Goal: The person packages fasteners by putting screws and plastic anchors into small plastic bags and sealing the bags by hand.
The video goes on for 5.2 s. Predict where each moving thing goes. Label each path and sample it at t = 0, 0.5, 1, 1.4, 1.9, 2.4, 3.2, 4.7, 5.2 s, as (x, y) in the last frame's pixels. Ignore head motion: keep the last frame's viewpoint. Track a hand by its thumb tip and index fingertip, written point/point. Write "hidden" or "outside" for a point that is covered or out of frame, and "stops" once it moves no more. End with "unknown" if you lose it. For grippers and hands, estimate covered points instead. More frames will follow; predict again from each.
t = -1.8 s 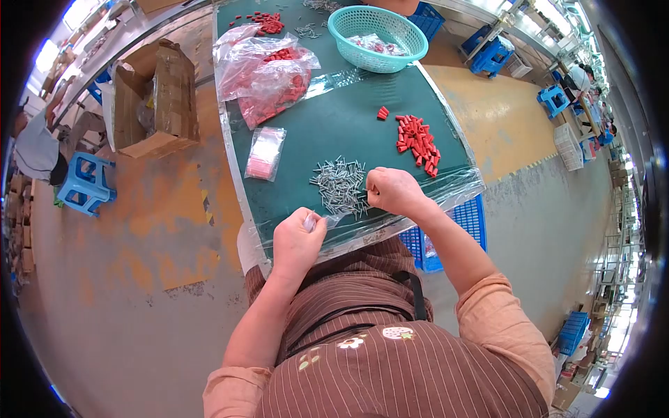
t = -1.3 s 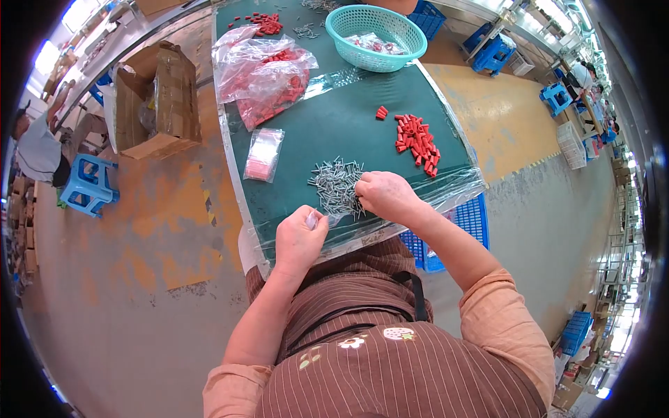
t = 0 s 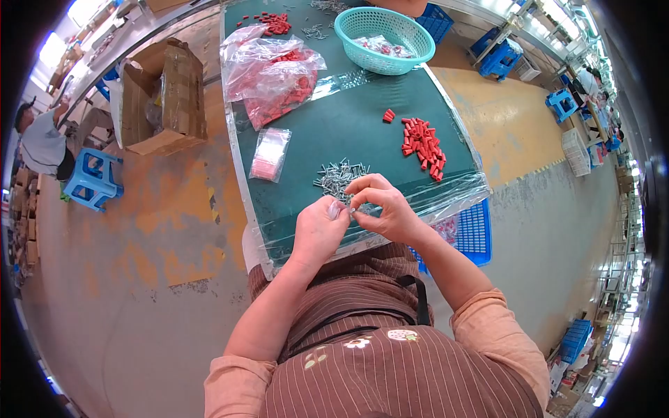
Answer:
small clear zip bag: (349, 212) (356, 206) (354, 207) (364, 211) (366, 206) (368, 206) (365, 207) (377, 207) (382, 207)
bunch of empty clear zip bags: (334, 210) (330, 201) (335, 206) (344, 211) (346, 201) (351, 198) (347, 194) (345, 203) (350, 204)
left hand: (347, 211)/(339, 214) (345, 205)/(341, 209) (344, 205)/(337, 207) (353, 207)/(347, 210) (354, 202)/(346, 203) (362, 200)/(352, 203) (358, 198)/(351, 203) (371, 204)/(368, 205) (376, 205)/(375, 204)
right hand: (356, 216)/(356, 207) (367, 216)/(362, 208) (442, 170)/(445, 166) (432, 173)/(437, 169) (407, 191)/(408, 182) (375, 206)/(375, 197) (376, 209)/(372, 200) (391, 201)/(393, 193) (389, 204)/(391, 191)

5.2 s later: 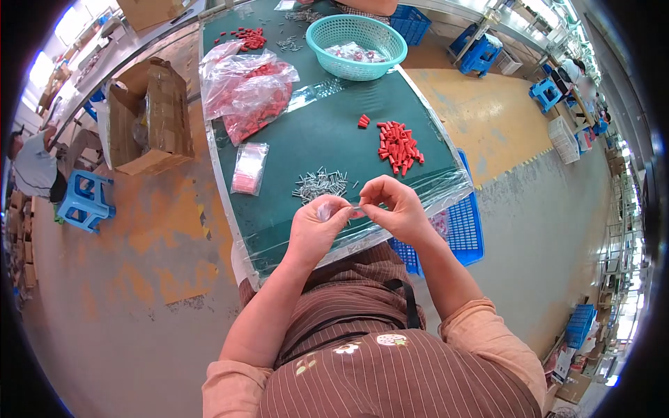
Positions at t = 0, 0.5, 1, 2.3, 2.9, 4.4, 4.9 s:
small clear zip bag: (356, 212) (371, 217) hidden hidden hidden hidden hidden
small clear zip bag: hidden hidden hidden (358, 214) (355, 213) (361, 225) (342, 236)
bunch of empty clear zip bags: (324, 211) (333, 211) (336, 216) (319, 211) (326, 220) (341, 241) (321, 238)
left hand: (350, 210)/(349, 209) (358, 213)/(359, 209) (349, 208)/(353, 196) (346, 215)/(343, 217) (352, 219)/(352, 222) (360, 239)/(356, 241) (334, 234)/(331, 239)
right hand: (363, 208)/(363, 195) (381, 209)/(384, 199) (454, 199)/(455, 188) (373, 199)/(376, 194) (361, 213)/(359, 206) (371, 232)/(374, 232) (349, 250)/(350, 245)

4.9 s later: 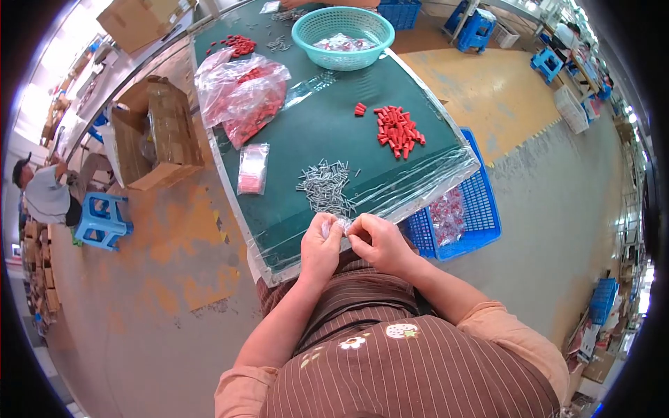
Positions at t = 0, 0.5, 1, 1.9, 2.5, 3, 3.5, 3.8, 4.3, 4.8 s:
small clear zip bag: (346, 225) (321, 217) (315, 217) (316, 218) (324, 212) stops
bunch of empty clear zip bags: (326, 229) (302, 229) (299, 227) (300, 225) (303, 218) (314, 207) (303, 202) (301, 203) stops
small bunch of red plastic anchors: (361, 109) (361, 109) (361, 109) (361, 109) (361, 109) (361, 109) (361, 109) (361, 109) (361, 134) (370, 146)
left hand: (338, 223)/(336, 228) (311, 223)/(306, 225) (308, 222)/(303, 225) (309, 222)/(305, 224) (310, 214)/(307, 218) (321, 203)/(319, 211) (312, 204)/(313, 208) stops
right hand: (353, 237)/(354, 233) (341, 198)/(345, 193) (346, 189)/(346, 188) (349, 195)/(349, 193) (344, 190)/(344, 187) (335, 207)/(331, 204) (362, 143)/(362, 137) (363, 106)/(360, 94) (365, 135)/(362, 129) (370, 139)/(368, 136)

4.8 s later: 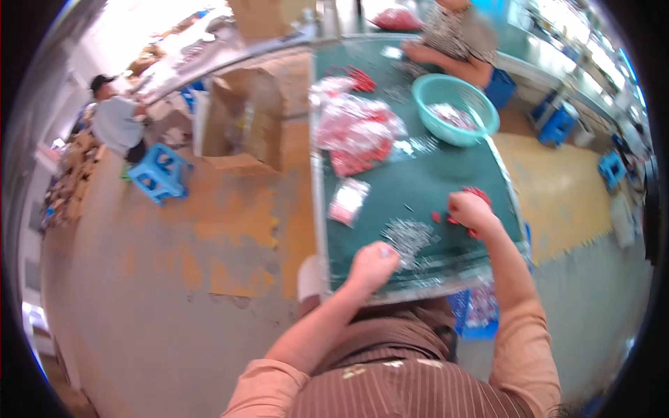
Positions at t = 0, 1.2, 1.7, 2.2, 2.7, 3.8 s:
small bunch of red plastic anchors: (452, 219) (456, 236) (445, 234) (438, 234) (410, 261) hidden
left hand: (395, 256)/(393, 258) (400, 258)/(398, 261) (404, 258)/(402, 262) (405, 256)/(402, 259) (411, 254)/(408, 259) (412, 252)/(410, 258)
right hand: (455, 213)/(454, 210) (460, 238)/(460, 235) (452, 238)/(452, 233) (440, 234)/(439, 229) (417, 258)/(416, 255) (418, 266)/(418, 261)

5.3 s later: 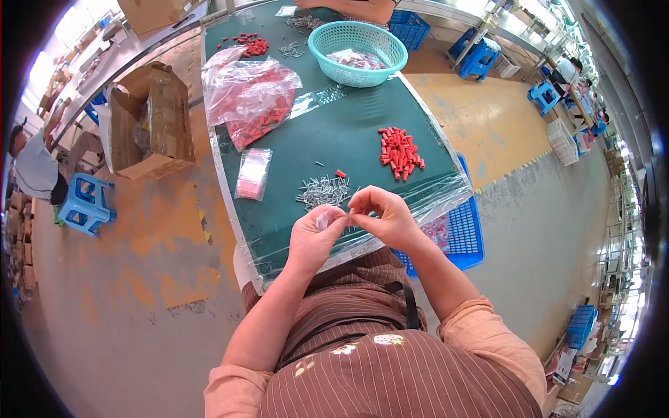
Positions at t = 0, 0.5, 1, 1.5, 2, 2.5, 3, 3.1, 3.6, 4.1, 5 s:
small clear zip bag: (349, 222) (475, 200) hidden hidden hidden hidden hidden hidden hidden hidden hidden
small clear zip bag: hidden hidden hidden hidden (348, 226) (349, 223) (349, 221) (350, 220) (340, 228) (341, 226) (336, 236)
bunch of empty clear zip bags: (323, 220) (331, 229) (335, 231) (337, 235) (320, 227) (316, 230) (316, 228) (315, 228) (332, 241) (328, 237) (320, 250)
left hand: (348, 218)/(346, 217) (337, 225)/(345, 202) (342, 217)/(348, 203) (342, 218)/(348, 217) (343, 223)/(343, 226) (340, 228)/(342, 227) (340, 227)/(341, 228) (338, 226)/(338, 228) (344, 239)/(338, 239) (348, 239)/(341, 242) (335, 243)/(334, 244)
right hand: (352, 218)/(352, 207) (484, 195)/(485, 188) (346, 240)/(349, 231) (349, 232)/(353, 233) (356, 215)/(356, 216) (359, 215)/(358, 215) (359, 215)/(360, 214) (364, 210)/(367, 206) (349, 235)/(352, 232) (354, 232)/(353, 231) (340, 238)/(341, 238)

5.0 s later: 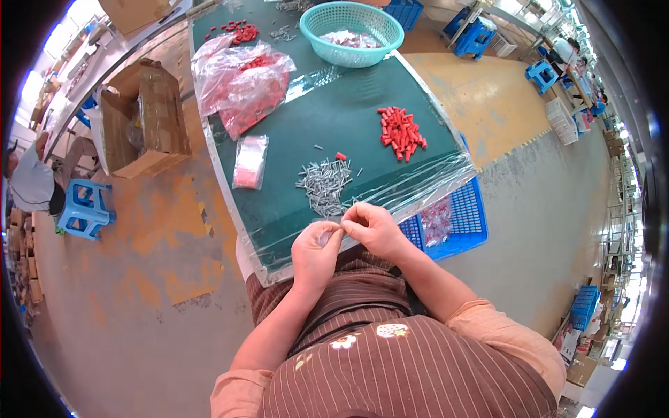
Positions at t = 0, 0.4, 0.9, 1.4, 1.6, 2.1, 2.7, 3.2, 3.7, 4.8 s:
small clear zip bag: (340, 222) (340, 220) (329, 222) (321, 219) (318, 218) (314, 213) (324, 210) (329, 209) (320, 211) (339, 209)
bunch of empty clear zip bags: (324, 237) (330, 242) (312, 233) (295, 229) (289, 226) (286, 221) (307, 209) (305, 206) (294, 211) (320, 204)
left hand: (339, 229)/(338, 230) (343, 233)/(340, 233) (324, 225)/(323, 226) (310, 228)/(306, 230) (305, 225)/(303, 226) (298, 218)/(300, 217) (318, 208)/(312, 211) (314, 206)/(311, 209) (308, 210)/(306, 215) (331, 204)/(326, 208)
right hand: (344, 224)/(345, 223) (350, 223)/(354, 222) (339, 227)/(338, 220) (335, 176)/(331, 175) (334, 177)/(332, 172) (338, 179)/(336, 178) (328, 208)/(323, 204) (342, 183)/(338, 178) (347, 148)/(346, 145) (348, 210)/(344, 204)

